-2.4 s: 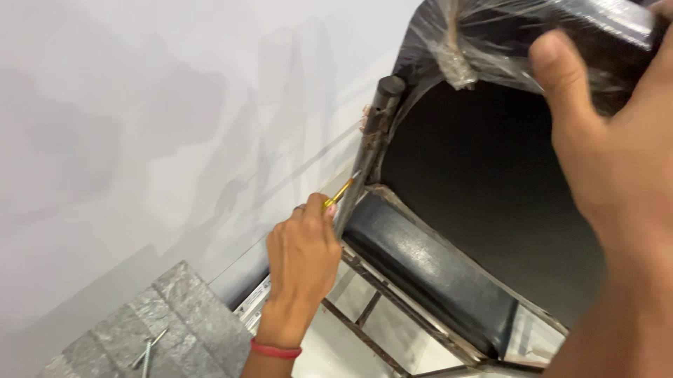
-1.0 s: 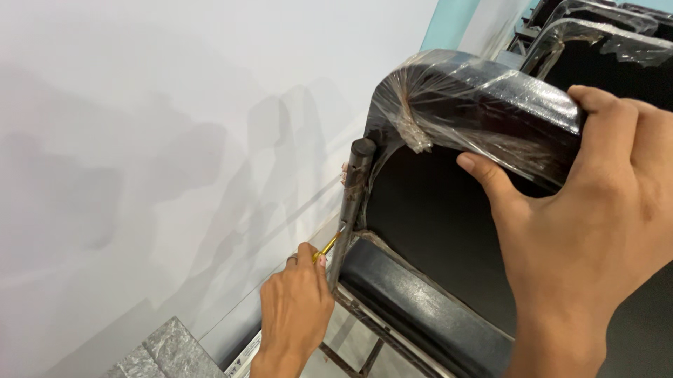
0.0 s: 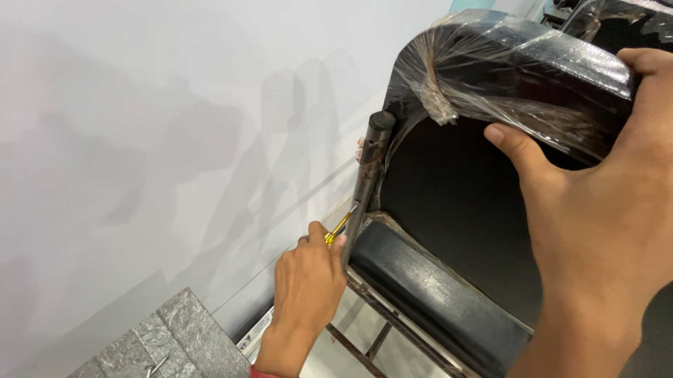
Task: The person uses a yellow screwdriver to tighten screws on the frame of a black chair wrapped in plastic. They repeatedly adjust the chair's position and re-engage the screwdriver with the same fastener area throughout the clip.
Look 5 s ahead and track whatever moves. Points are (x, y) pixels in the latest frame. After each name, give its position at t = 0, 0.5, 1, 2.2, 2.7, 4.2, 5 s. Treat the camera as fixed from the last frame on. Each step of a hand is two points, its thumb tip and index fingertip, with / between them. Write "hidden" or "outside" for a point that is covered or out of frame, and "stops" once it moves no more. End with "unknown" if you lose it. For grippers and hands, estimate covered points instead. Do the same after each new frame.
yellow screwdriver: (333, 234) (343, 232) (347, 229) (338, 228) (342, 230) (345, 237) (342, 226)
left hand: (339, 239)/(324, 249) (348, 234)/(333, 255) (354, 232)/(347, 271) (338, 238)/(328, 245) (348, 241)/(330, 245) (365, 243)/(339, 252) (346, 235)/(329, 247)
right hand: (501, 140)/(623, 80) (501, 135)/(627, 85) (501, 138)/(620, 85) (500, 138)/(612, 102) (502, 139)/(617, 91) (508, 150)/(621, 103) (512, 142)/(636, 96)

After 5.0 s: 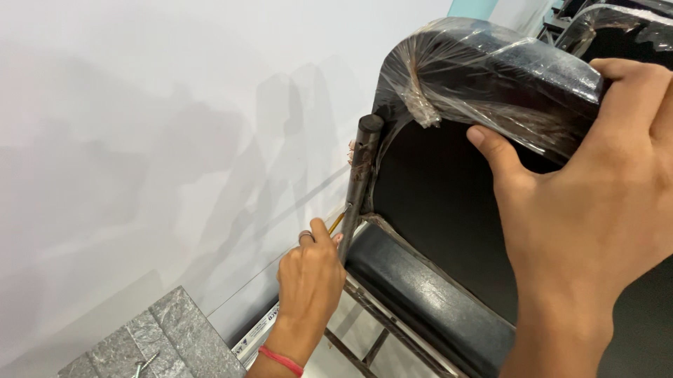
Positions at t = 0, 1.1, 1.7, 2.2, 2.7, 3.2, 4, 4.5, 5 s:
yellow screwdriver: (333, 226) (337, 225) (333, 247) (324, 228) (319, 239) (334, 247) (335, 232) (325, 243) (335, 250)
left hand: (337, 235)/(321, 246) (336, 229)/(331, 263) (334, 226)/(339, 252) (332, 236)/(313, 244) (333, 236)/(323, 242) (327, 226)/(335, 243) (340, 237)/(327, 243) (337, 233)/(328, 245) (336, 230)/(341, 244)
right hand: (490, 144)/(599, 101) (492, 149)/(587, 117) (494, 151)/(590, 114) (489, 149)/(593, 112) (491, 151)/(593, 108) (486, 148)/(582, 106) (490, 169)/(591, 130) (492, 164)/(590, 128) (494, 160)/(600, 118)

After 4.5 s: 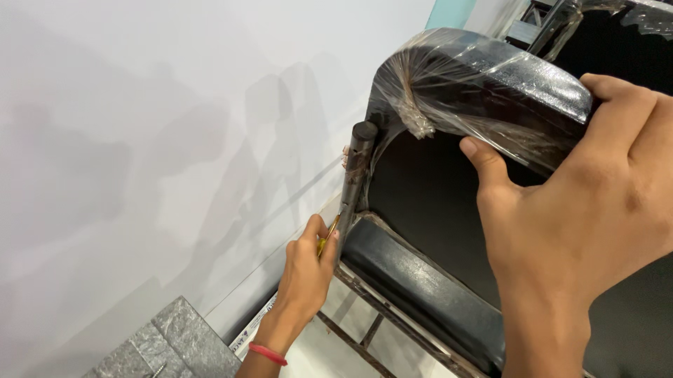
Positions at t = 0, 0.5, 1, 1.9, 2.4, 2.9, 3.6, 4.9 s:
yellow screwdriver: (323, 243) (333, 248) (328, 232) (316, 232) (307, 234) (311, 235) (317, 231) (330, 246)
left hand: (334, 232)/(326, 244) (333, 228)/(339, 241) (334, 232)/(324, 244) (324, 231)/(319, 223) (320, 230)/(317, 221) (322, 231)/(319, 224) (328, 231)/(320, 229) (327, 225)/(323, 248)
right hand: (486, 164)/(581, 131) (488, 160)/(591, 121) (484, 166)/(587, 128) (484, 163)/(582, 120) (490, 165)/(579, 128) (493, 165)/(574, 133) (485, 158)/(586, 114) (517, 199)/(610, 104)

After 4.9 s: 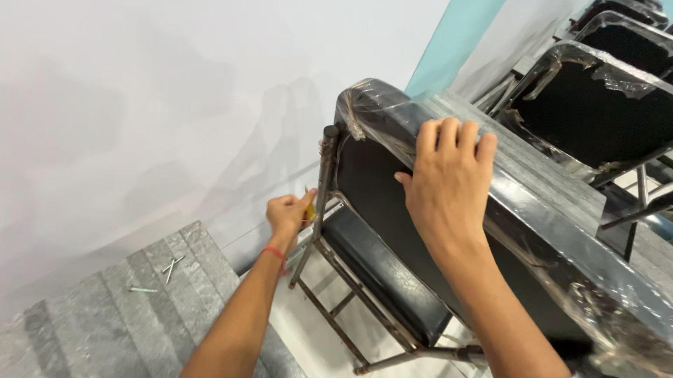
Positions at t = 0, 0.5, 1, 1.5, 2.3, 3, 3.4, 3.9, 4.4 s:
yellow screwdriver: (310, 209) (309, 316) stops
left hand: (311, 194)/(305, 209) (288, 237)/(282, 248) (323, 283)/(316, 262) (329, 305)/(321, 275) outside/(385, 345) outside outside outside (334, 374)/(314, 357)
right hand: (400, 174)/(437, 129) (405, 172)/(442, 125) (406, 181)/(445, 132) (408, 257)/(447, 165) outside outside outside outside/(366, 377) outside/(335, 368)

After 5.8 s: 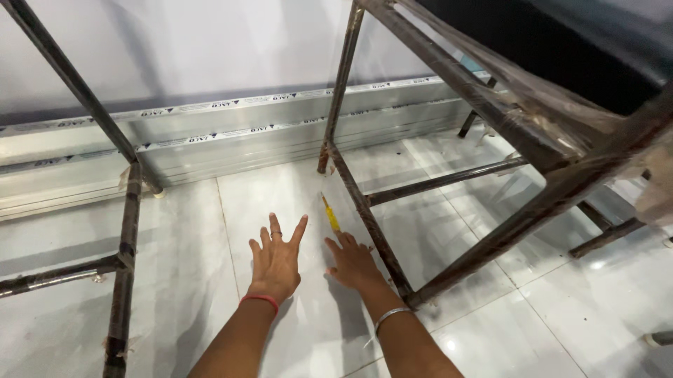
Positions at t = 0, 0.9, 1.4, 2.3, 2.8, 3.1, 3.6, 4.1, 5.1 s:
yellow screwdriver: (331, 216) (331, 216) (334, 231) (315, 236) (377, 143) (509, 23) hidden hidden hidden
left hand: (284, 271)/(302, 215) (279, 275)/(305, 227) (281, 279)/(307, 232) (291, 275)/(303, 224) (363, 162)/(376, 121) (506, 47)/outside unknown
right hand: (328, 273)/(328, 238) (325, 261)/(332, 238) (324, 261)/(320, 237) (307, 241)/(315, 236) (364, 135)/(379, 136) outside unknown

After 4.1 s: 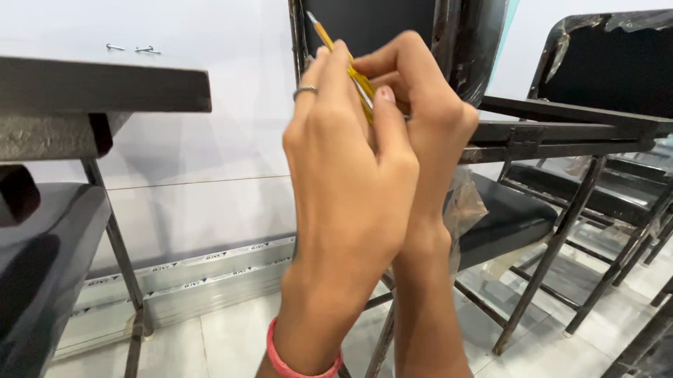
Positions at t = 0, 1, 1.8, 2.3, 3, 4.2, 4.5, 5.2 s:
yellow screwdriver: (357, 82) outside outside outside outside (314, 33) (311, 38) (315, 31)
left hand: (379, 88)/(342, 35) outside outside outside outside (308, 32)/(311, 28) (306, 34)/(309, 34) (314, 21)/(312, 28)
right hand: (369, 66)/(373, 66) outside unknown

